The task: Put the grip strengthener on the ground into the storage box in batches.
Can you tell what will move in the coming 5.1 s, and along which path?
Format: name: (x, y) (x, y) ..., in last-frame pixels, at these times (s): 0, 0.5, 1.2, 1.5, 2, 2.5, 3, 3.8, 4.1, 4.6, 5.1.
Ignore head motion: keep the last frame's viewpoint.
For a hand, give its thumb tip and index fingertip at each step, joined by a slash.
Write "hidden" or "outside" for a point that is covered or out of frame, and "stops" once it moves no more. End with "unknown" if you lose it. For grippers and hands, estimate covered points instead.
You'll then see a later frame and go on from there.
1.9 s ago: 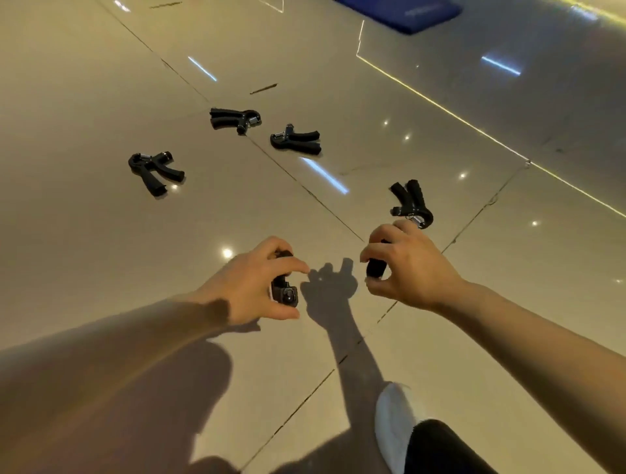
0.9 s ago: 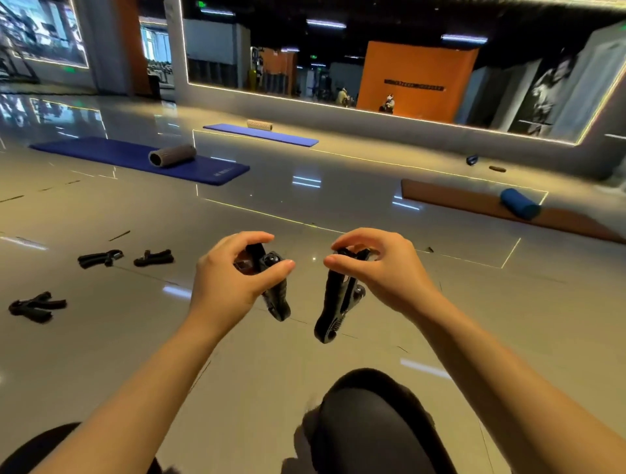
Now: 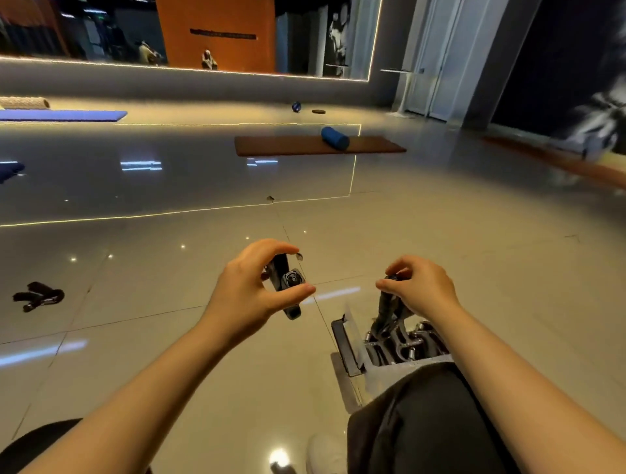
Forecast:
black grip strengthener: (287, 283) (379, 303) (392, 300) (384, 318) (375, 345) (382, 343) (380, 337) (395, 328) (392, 325) (396, 317) (433, 307)
black grip strengthener: (390, 311) (435, 337) (443, 330) (422, 322) (385, 336) (384, 348) (380, 358) stops
left hand: (317, 289)/(303, 250) (421, 324)/(408, 269) (420, 307)/(410, 283) (414, 329)/(399, 305) (404, 350)/(382, 332) (405, 349)/(390, 327) (406, 340)/(385, 325) (421, 331)/(397, 313) (416, 326)/(394, 313) (421, 320)/(401, 299) (459, 299)/(426, 281)
right hand: (373, 280)/(384, 272) (416, 308)/(425, 301) (440, 321)/(442, 314) (416, 318)/(408, 304) (402, 334)/(390, 336) (405, 358)/(381, 367) (405, 370)/(370, 363) (382, 348)/(361, 330) (378, 345)/(360, 335) (386, 333)/(371, 319) (442, 312)/(427, 302)

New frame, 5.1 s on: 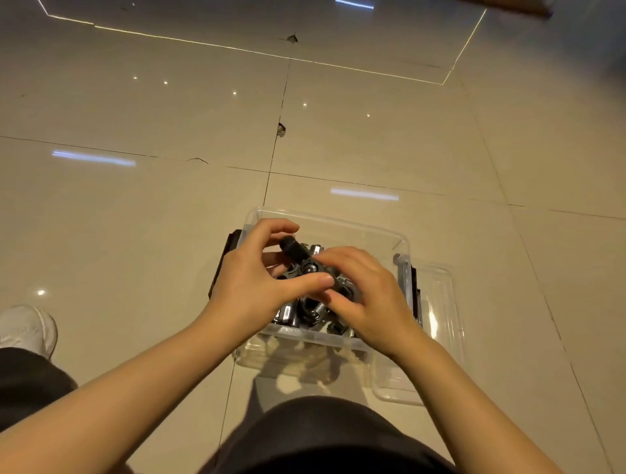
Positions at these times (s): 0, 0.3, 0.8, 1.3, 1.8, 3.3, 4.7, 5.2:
black grip strengthener: (311, 271) (376, 265) (363, 289) (358, 293) (364, 291) hidden hidden hidden
left hand: (331, 282)/(306, 223) (308, 312)/(302, 288) (324, 319)/(320, 327) (321, 322)/(316, 329) (257, 280)/(251, 259) outside outside outside
right hand: (318, 285)/(309, 257) (387, 263)/(385, 240) (396, 318)/(364, 310) (363, 333)/(352, 313) (304, 320)/(269, 280) outside outside outside

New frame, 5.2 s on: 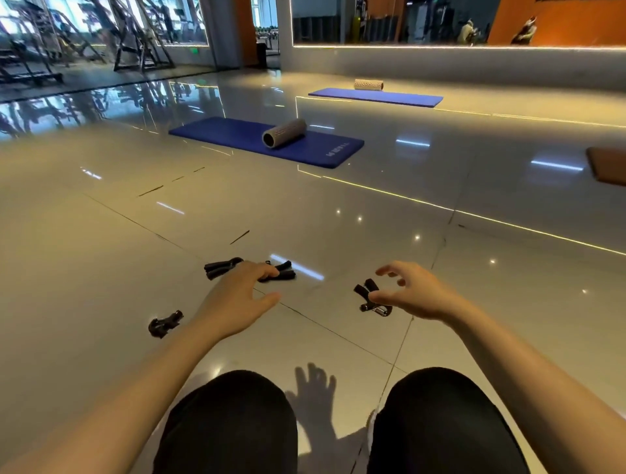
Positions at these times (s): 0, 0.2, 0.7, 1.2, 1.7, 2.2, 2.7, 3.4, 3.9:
black grip strengthener: (278, 273) (278, 273) (278, 273) (274, 271) (286, 302) (288, 312) (306, 300) (369, 263) outside
black grip strengthener: (373, 298) (373, 298) (373, 298) (370, 297) (371, 297) (360, 307) (360, 299) (432, 285) outside
left hand: (279, 291)/(279, 266) (284, 261)/(284, 245) (290, 280)/(289, 263) (290, 288)/(282, 269) (301, 324)/(294, 303) (310, 329)/(319, 304) (315, 304)/(318, 289) (385, 270)/(385, 262) outside
right hand: (367, 293)/(372, 269) (357, 273)/(363, 255) (359, 296)/(368, 279) (361, 309)/(375, 299) (358, 307)/(376, 301) (346, 307)/(359, 295) (357, 300)/(357, 288) (427, 275)/(428, 267) outside

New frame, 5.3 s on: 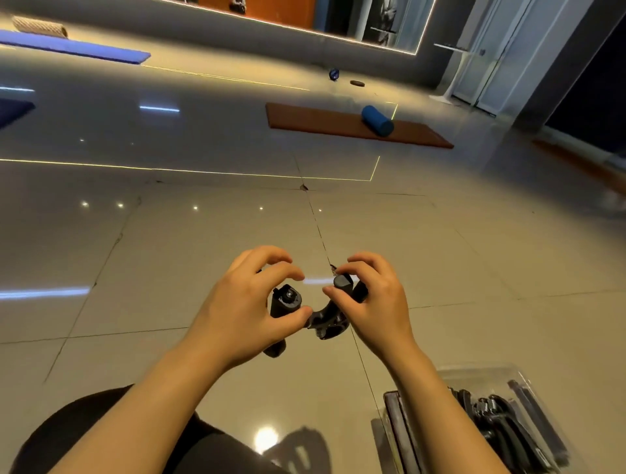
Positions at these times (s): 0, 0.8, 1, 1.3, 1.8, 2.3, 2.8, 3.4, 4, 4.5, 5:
black grip strengthener: (282, 313) outside outside outside (573, 433) (496, 439) (501, 439) (494, 439) (500, 438) (448, 436) (445, 438)
black grip strengthener: (337, 308) outside outside outside (573, 420) (507, 424) (480, 422) (480, 426) (496, 414) stops
left hand: (309, 309)/(302, 281) outside/(586, 427) outside outside (604, 431)/(562, 408) (514, 432)/(481, 399) (527, 443)/(489, 405) (518, 441)/(485, 412) (528, 438)/(485, 399) outside/(442, 422) outside/(445, 426)
right hand: (326, 286)/(336, 275) outside outside outside (570, 400)/(562, 381) (511, 399)/(508, 387) (482, 391)/(477, 389) (492, 444)/(464, 403) (506, 449)/(481, 428) (477, 457)/(465, 464) (475, 466)/(465, 471)

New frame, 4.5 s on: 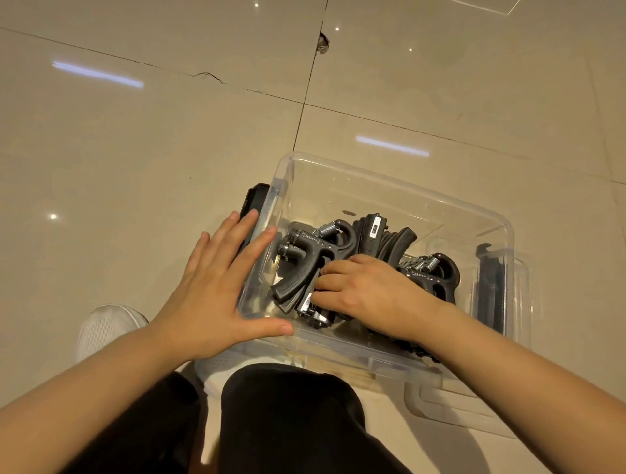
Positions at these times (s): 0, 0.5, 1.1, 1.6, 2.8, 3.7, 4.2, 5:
black grip strengthener: (313, 262) (311, 265) (294, 285) hidden hidden hidden hidden hidden
left hand: (295, 327)/(279, 224) (289, 330)/(280, 231) outside/(46, 111) unknown
right hand: (334, 298)/(320, 301) (329, 308)/(315, 308) (341, 282)/(295, 257) unknown

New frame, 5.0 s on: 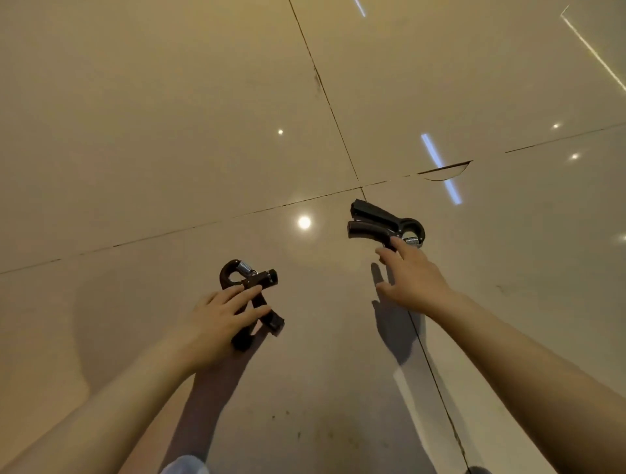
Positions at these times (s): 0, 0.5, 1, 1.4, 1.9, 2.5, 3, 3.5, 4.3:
black grip strengthener: (250, 298) (252, 293) (254, 295) (274, 293) (428, 393) hidden hidden hidden hidden
black grip strengthener: (387, 226) (387, 226) (385, 229) (366, 277) (520, 397) hidden hidden hidden hidden
left hand: (233, 350)/(269, 308) (244, 335)/(283, 321) (246, 349)/(286, 328) (295, 332)/(302, 290) (483, 471)/(485, 342) unknown
right hand: (376, 280)/(378, 243) (367, 331)/(373, 293) (353, 253)/(344, 221) (368, 309)/(364, 271) (499, 441)/(612, 349) unknown

